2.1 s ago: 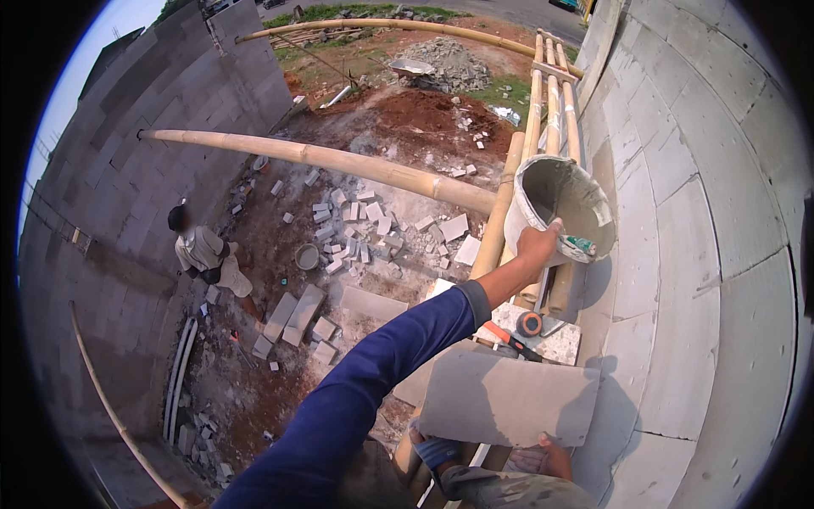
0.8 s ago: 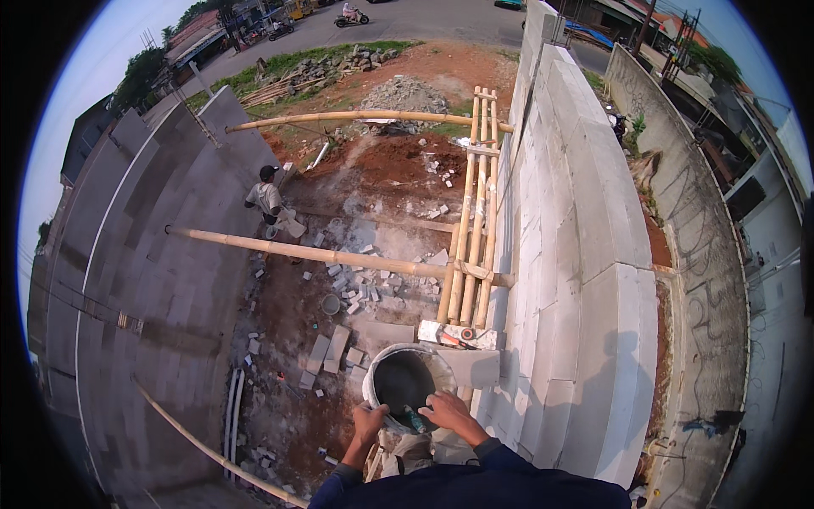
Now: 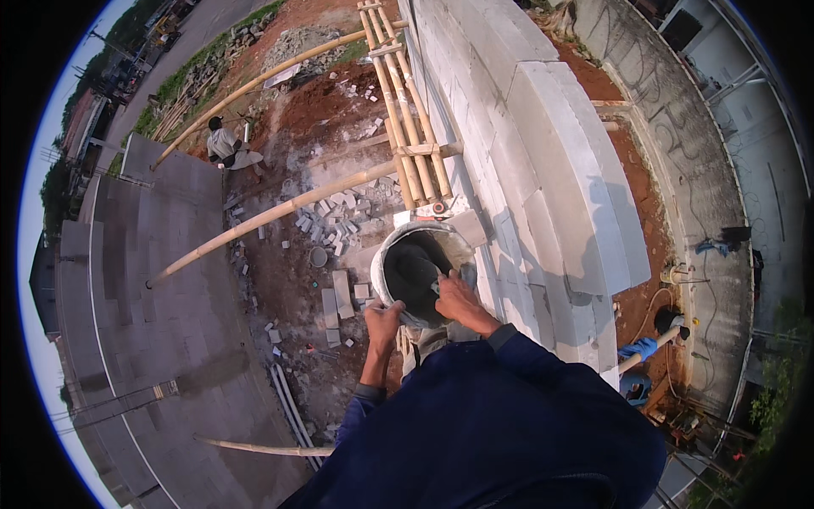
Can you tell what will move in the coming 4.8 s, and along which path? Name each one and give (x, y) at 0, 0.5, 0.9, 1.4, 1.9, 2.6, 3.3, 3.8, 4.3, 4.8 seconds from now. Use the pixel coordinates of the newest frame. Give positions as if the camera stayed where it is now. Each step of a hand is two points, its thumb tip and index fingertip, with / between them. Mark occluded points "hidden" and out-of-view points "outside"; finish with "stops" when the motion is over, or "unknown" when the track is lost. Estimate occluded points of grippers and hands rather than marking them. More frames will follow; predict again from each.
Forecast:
white mortar bucket: (422, 272) (467, 283) (492, 285) (505, 292) (494, 284) (498, 296) (520, 331) (501, 316) (478, 301) (479, 305)
green-handled trowel: (421, 268) (475, 270) (479, 289) (516, 265) (504, 263) (484, 310) (503, 338) (591, 324) (590, 338) (582, 382)
left hand: (400, 304)/(401, 294) (427, 308)/(429, 301) (452, 302)/(454, 291) (463, 310)/(461, 305) (450, 293)/(453, 286) (457, 297)/(461, 289) (484, 336)/(484, 329) (465, 324)/(460, 320) (442, 313)/(436, 310) (439, 312)/(439, 312)
right hand: (441, 294)/(443, 283) (487, 309)/(489, 295) (493, 319)/(491, 305) (509, 304)/(517, 294) (502, 308)/(510, 287) (487, 349)/(488, 334) (503, 377)/(498, 368) (578, 355)/(582, 350) (575, 371)/(584, 364) (567, 403)/(579, 399)

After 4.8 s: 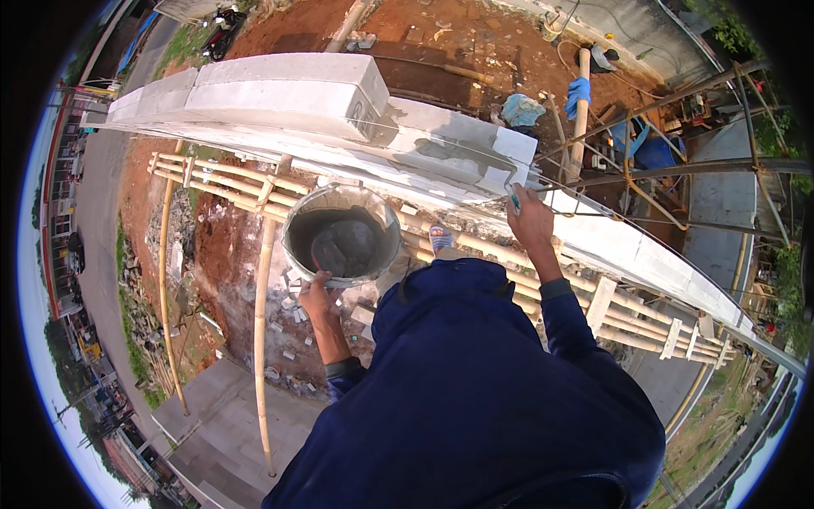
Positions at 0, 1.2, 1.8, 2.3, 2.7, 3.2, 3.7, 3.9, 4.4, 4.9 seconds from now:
white mortar bucket: (341, 234) (369, 218) (375, 220) (348, 239) (344, 243) (346, 243) (350, 234) (352, 230) (362, 224) (358, 230)
green-handled trowel: (496, 173) (404, 203) (382, 234) (417, 130) (452, 116) (430, 135) (515, 172) (521, 173) (481, 165) (493, 164)
left hand: (320, 273)/(326, 271) (349, 253)/(349, 249) (356, 256)/(354, 251) (339, 273)/(338, 270) (340, 271)/(339, 271) (332, 279)/(331, 278) (333, 269)/(330, 270) (333, 265)/(333, 265) (346, 260)/(345, 261) (346, 269)/(345, 266)
right hand: (510, 202)/(516, 187) (443, 227)/(446, 211) (413, 245)/(420, 254) (441, 158)/(448, 144) (465, 150)/(469, 140) (428, 161)/(432, 168) (513, 207)/(512, 210) (515, 215)/(525, 206) (486, 200)/(495, 182) (500, 199)/(507, 181)

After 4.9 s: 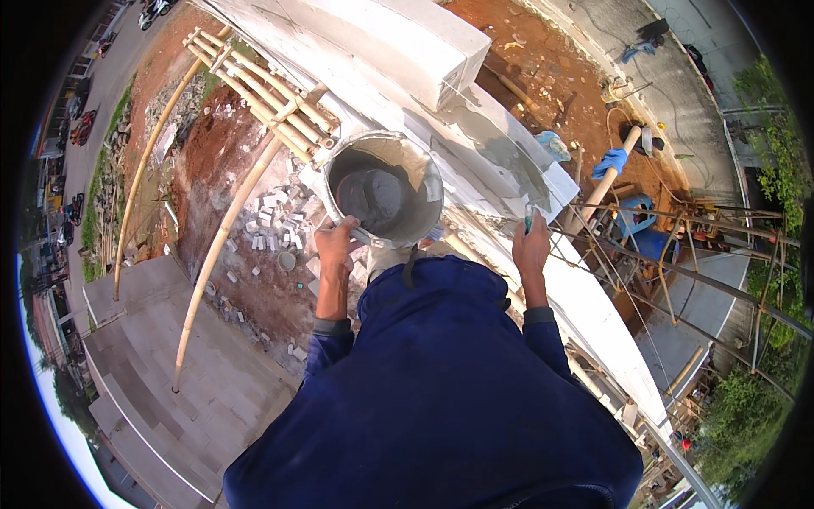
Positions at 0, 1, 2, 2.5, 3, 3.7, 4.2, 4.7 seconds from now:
white mortar bucket: (382, 188) (414, 179) (369, 190) (380, 187) (406, 177) (387, 187) (389, 183) (411, 173)
green-handled trowel: (530, 188) (399, 211) (489, 120) (480, 153) (395, 206) (530, 158) (518, 174) (407, 202)
left hand: (353, 220)/(351, 217) (375, 204)/(375, 198) (332, 220)/(333, 219) (346, 218)/(345, 211) (367, 200)/(367, 192) (349, 210)/(347, 209) (358, 208)/(356, 210) (375, 197)/(374, 193)
right hand: (523, 222)/(535, 209) (416, 232)/(418, 224) (501, 156)/(510, 145) (485, 204)/(494, 187) (405, 239)/(410, 233) (530, 192)/(540, 185) (522, 209)/(534, 200) (431, 222)/(436, 220)

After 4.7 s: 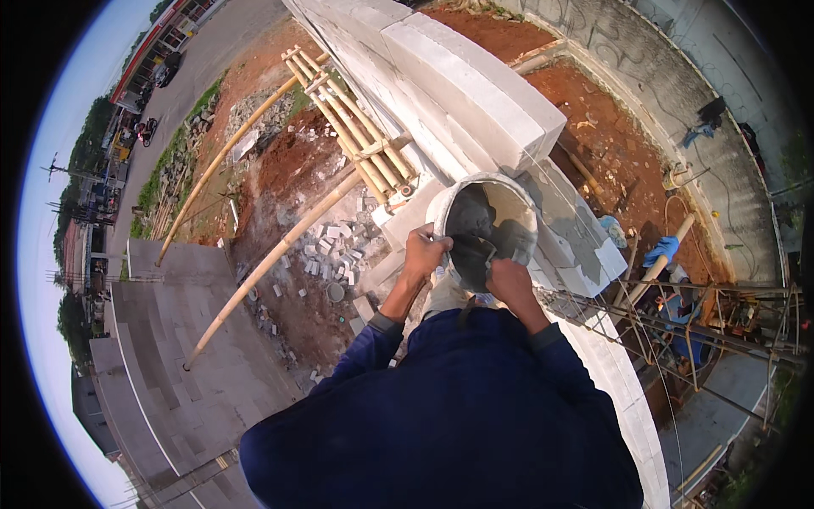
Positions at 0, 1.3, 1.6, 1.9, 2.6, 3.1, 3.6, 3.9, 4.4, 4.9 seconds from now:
white mortar bucket: (485, 229) (462, 223) (453, 221) (439, 217) (432, 189) (443, 192) (442, 197) (441, 193) (446, 182) (420, 196)
green-handled trowel: (474, 256) (600, 272) (608, 269) (571, 229) (581, 268) (555, 242) (518, 207) (465, 207) (429, 214) (488, 218)
left hand: (448, 243)/(448, 239) (420, 236)/(420, 232) (411, 234)/(410, 230) (399, 231)/(398, 227) (393, 196)/(395, 193) (402, 194)/(404, 191) (403, 203)/(403, 202) (400, 200)/(403, 196) (404, 185)/(406, 182) (379, 203)/(379, 203)
right hand: (492, 278)/(497, 278) (585, 298)/(600, 293) (591, 287)/(586, 290) (567, 241)/(557, 247) (567, 278)/(559, 287) (548, 256)/(535, 254) (512, 231)/(499, 238) (478, 247)/(484, 245) (439, 242)/(444, 243) (481, 250)/(480, 258)

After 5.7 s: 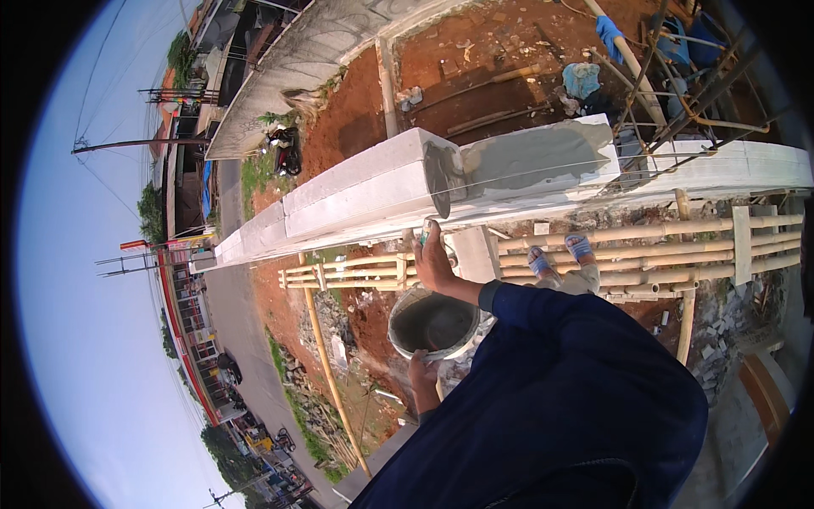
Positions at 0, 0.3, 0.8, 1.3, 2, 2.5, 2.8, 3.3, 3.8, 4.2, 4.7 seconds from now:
white mortar bucket: (434, 322) (433, 311) (439, 306) (416, 301) (434, 298) (444, 317) (437, 323) (441, 313) (446, 310) (450, 335) (437, 316)
green-handled trowel: (436, 191) (449, 227) (454, 220) (430, 288) (457, 273) (453, 179) (437, 193) (455, 205) (439, 294) (468, 325) (446, 305)
left hand: (421, 351)/(421, 348) (420, 342)/(423, 340) (430, 335)/(431, 332) (422, 323)/(422, 322) (429, 329)/(430, 326) (432, 343)/(432, 340) (425, 346)/(426, 344) (428, 339)/(429, 338) (455, 345)/(458, 341) (483, 357)/(486, 354) (472, 330)/(474, 329)
right hand: (414, 243)/(432, 220) (435, 277)/(451, 253) (433, 264)/(450, 243) (471, 292)/(470, 282) (501, 284)/(503, 290) (440, 224)/(453, 216) (412, 241)/(429, 223) (427, 249)/(446, 234) (455, 321)/(464, 318) (506, 330)/(516, 336) (552, 272)/(557, 254)

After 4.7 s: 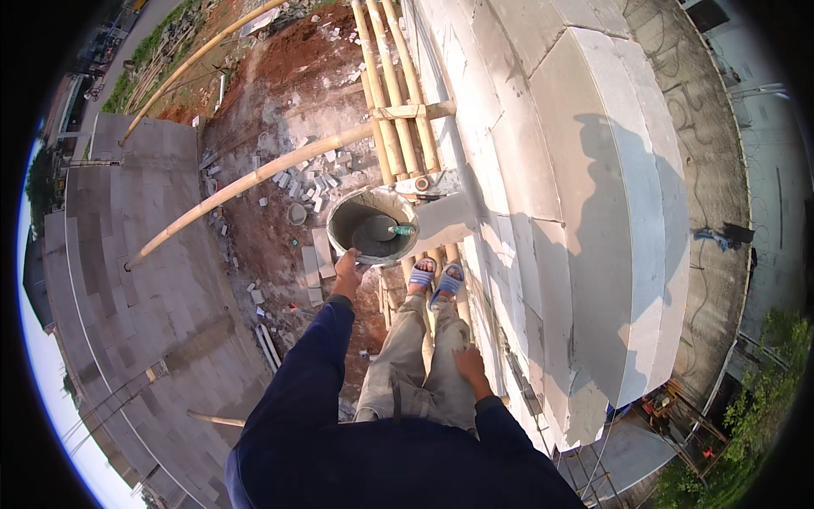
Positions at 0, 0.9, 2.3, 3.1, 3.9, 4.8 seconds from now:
white mortar bucket: (373, 227) (417, 141) stops
green-handled trowel: (389, 230) (424, 142) stops
grey concrete block: (440, 221) (432, 228) (500, 400) outside outside (631, 442)
left hand: (356, 251)/(357, 249) (376, 234)/(378, 241) (321, 307)/(358, 230) outside unknown
right hand: (455, 347)/(470, 343) (471, 211)/(477, 213) outside/(571, 463) outside/(572, 495) outside (619, 470)/(661, 462)

